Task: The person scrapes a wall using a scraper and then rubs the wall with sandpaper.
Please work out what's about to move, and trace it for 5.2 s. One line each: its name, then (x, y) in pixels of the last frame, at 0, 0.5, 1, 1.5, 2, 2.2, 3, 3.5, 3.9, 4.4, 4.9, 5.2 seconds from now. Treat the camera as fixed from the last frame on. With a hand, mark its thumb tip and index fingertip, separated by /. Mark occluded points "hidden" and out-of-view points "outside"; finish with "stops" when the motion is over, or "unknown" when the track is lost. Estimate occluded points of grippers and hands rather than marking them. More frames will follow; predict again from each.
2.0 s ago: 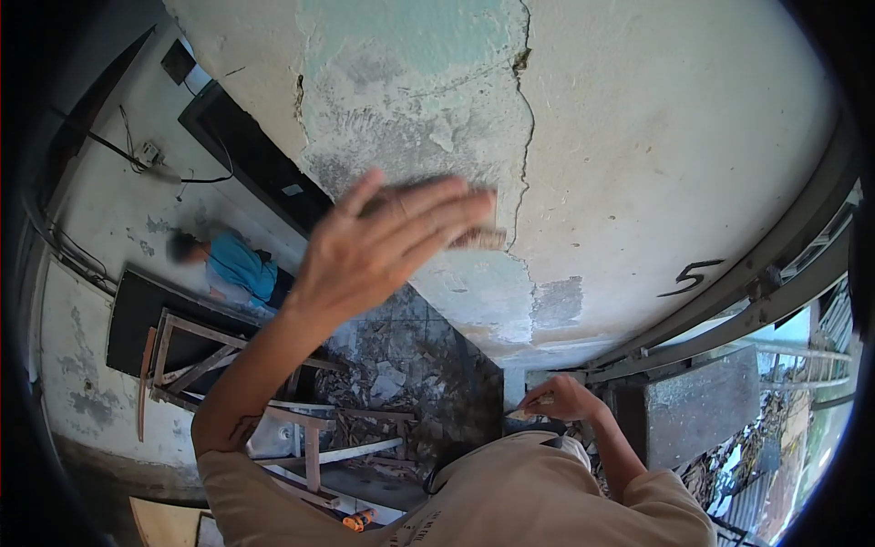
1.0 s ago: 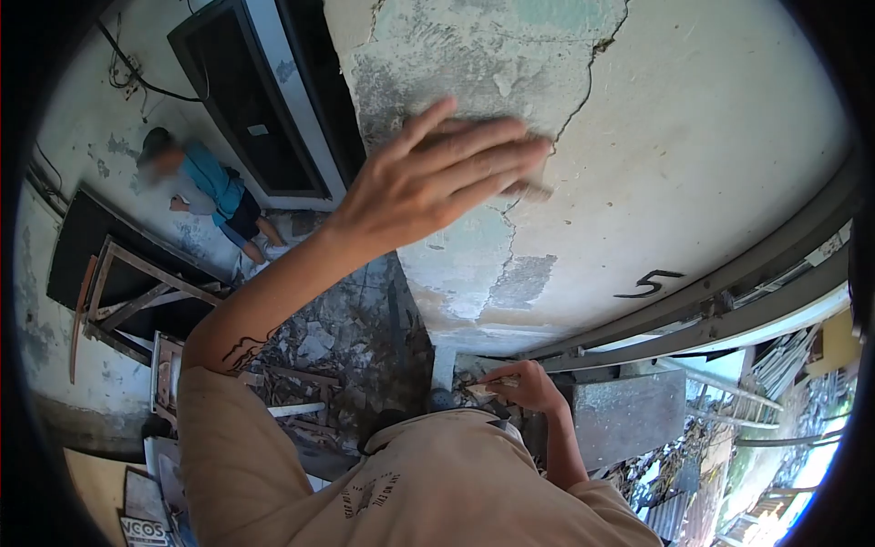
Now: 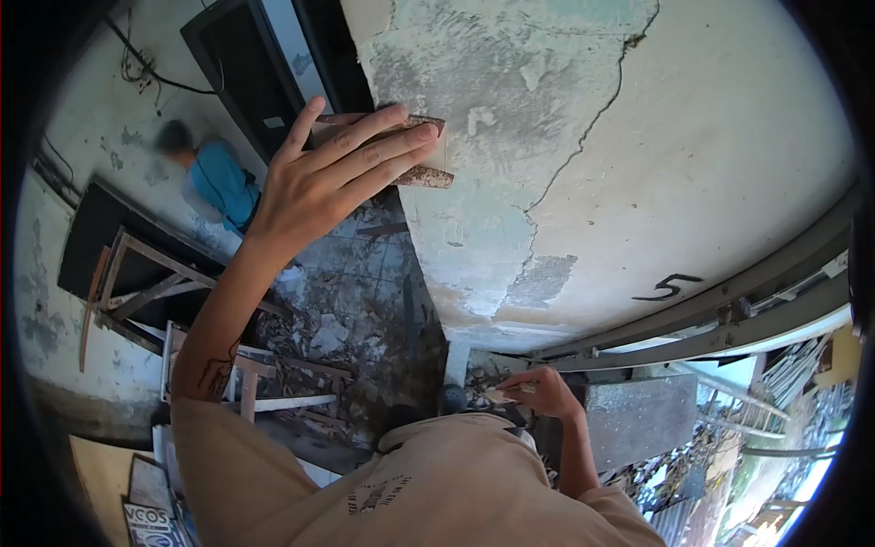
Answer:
reddish-brown sandpaper sheet: (390, 148) (437, 140) (500, 151) (462, 151) (402, 148) (485, 135) (464, 140) (489, 101) (505, 86) (479, 102) (466, 147) (472, 89)
small metal scraper: (499, 394) (485, 386) (477, 383) (477, 378) (489, 381) (475, 373) (478, 373) (468, 367) (462, 370) (494, 375) (496, 379) (489, 390)
left hand: (394, 162)/(434, 150) (433, 162)/(480, 151) (478, 172)/(522, 164) (449, 166)/(499, 159) (412, 164)/(447, 152) (472, 148)/(512, 139) (457, 158)/(490, 149) (464, 110)/(513, 107) (481, 99)/(533, 92) (474, 114)/(515, 93) (453, 171)/(485, 161) (457, 116)/(495, 99)
right hand: (506, 393)/(501, 385) (490, 384)/(484, 375) (487, 383)/(480, 375) (487, 378)/(480, 371) (494, 378)/(486, 371) (483, 372)/(473, 366) (484, 372)/(475, 364) (477, 366)/(469, 359) (471, 369)/(461, 362) (501, 375)/(494, 366) (504, 378)/(498, 370) (497, 388)/(492, 378)

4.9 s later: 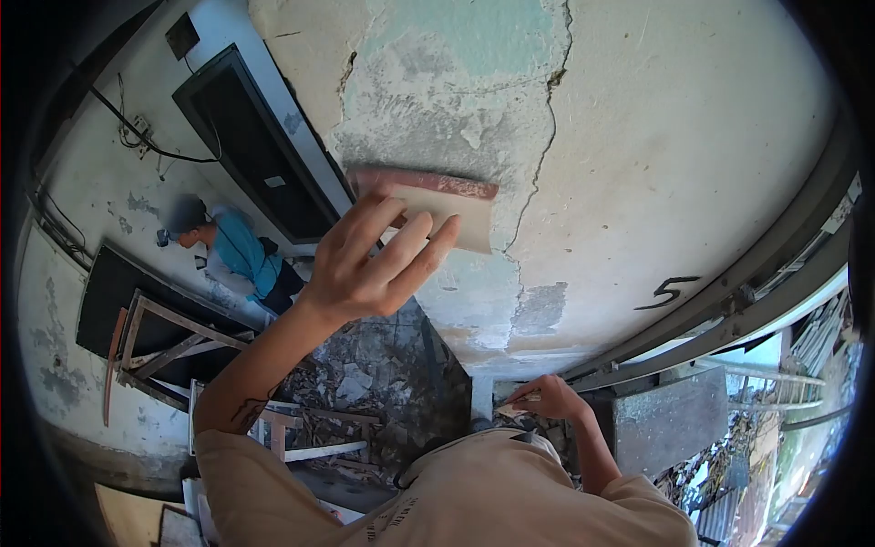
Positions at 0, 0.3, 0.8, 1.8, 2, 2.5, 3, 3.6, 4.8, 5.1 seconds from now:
reddish-brown sandpaper sheet: (431, 208) (423, 159) (446, 220) (353, 423) (354, 418) (376, 424) (378, 418) (375, 419) (372, 425) (371, 425)
small metal scraper: (509, 408) (503, 418) (505, 413) (429, 244) (436, 233) (417, 241) (400, 255) (415, 247) (417, 251) (410, 266)
left hand: (424, 231)/(447, 219) (416, 185)/(442, 166) (433, 248)/(463, 229) (352, 431)/(352, 425) (353, 426)/(352, 420) (373, 430)/(374, 422) (376, 429)/(376, 423) (373, 428)/(373, 420) (369, 435)/(369, 426) (366, 433)/(367, 424)
right hand: (516, 406)/(510, 398) (511, 416)/(505, 407) (515, 413)/(510, 405) (459, 243)/(446, 242) (456, 248)/(439, 243) (448, 244)/(440, 248) (441, 259)/(432, 260) (440, 269)/(418, 261) (447, 257)/(437, 260) (432, 260)/(424, 259)

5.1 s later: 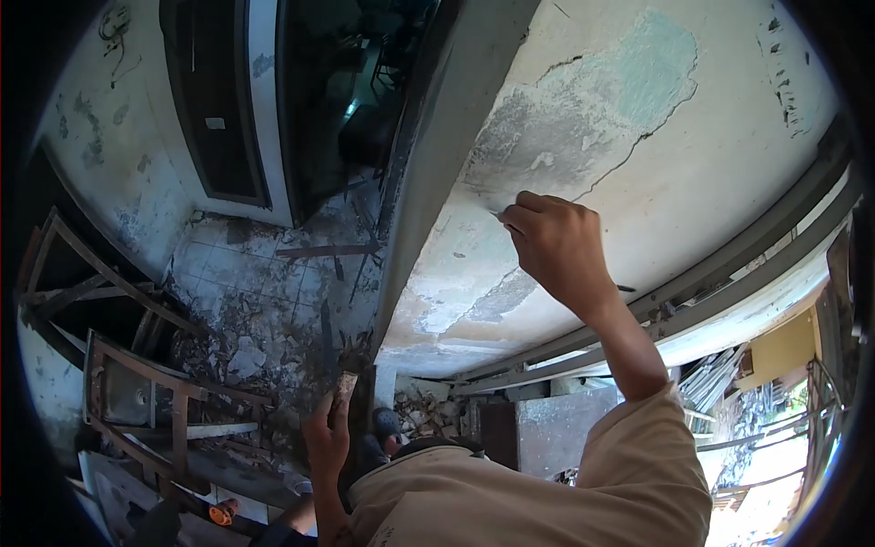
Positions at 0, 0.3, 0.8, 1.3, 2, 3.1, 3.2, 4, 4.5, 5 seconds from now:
reddish-brown sandpaper sheet: (343, 392) (336, 396) (328, 405) (330, 413) (339, 411) (327, 431) (331, 431) (316, 441) stops
small metal scraper: (500, 216) (501, 202) (485, 203) (502, 197) (477, 208) (497, 203) (472, 214) (452, 217) (544, 198) (480, 241)
left hand: (341, 402)/(335, 392) (335, 406)/(329, 396) (328, 415)/(320, 405) (333, 422)/(327, 414) (340, 421)/(331, 410) (331, 439)/(328, 435) (332, 444)/(328, 438) (316, 453)/(309, 445) stops
right hand: (524, 215)/(518, 213) (515, 215)/(509, 217) (508, 214)/(497, 215) (518, 211)/(513, 214) (507, 218)/(502, 224) (505, 213)/(500, 215) (495, 216)/(491, 220) (475, 211)/(466, 211) (559, 213)/(547, 215) (492, 258)/(490, 258)

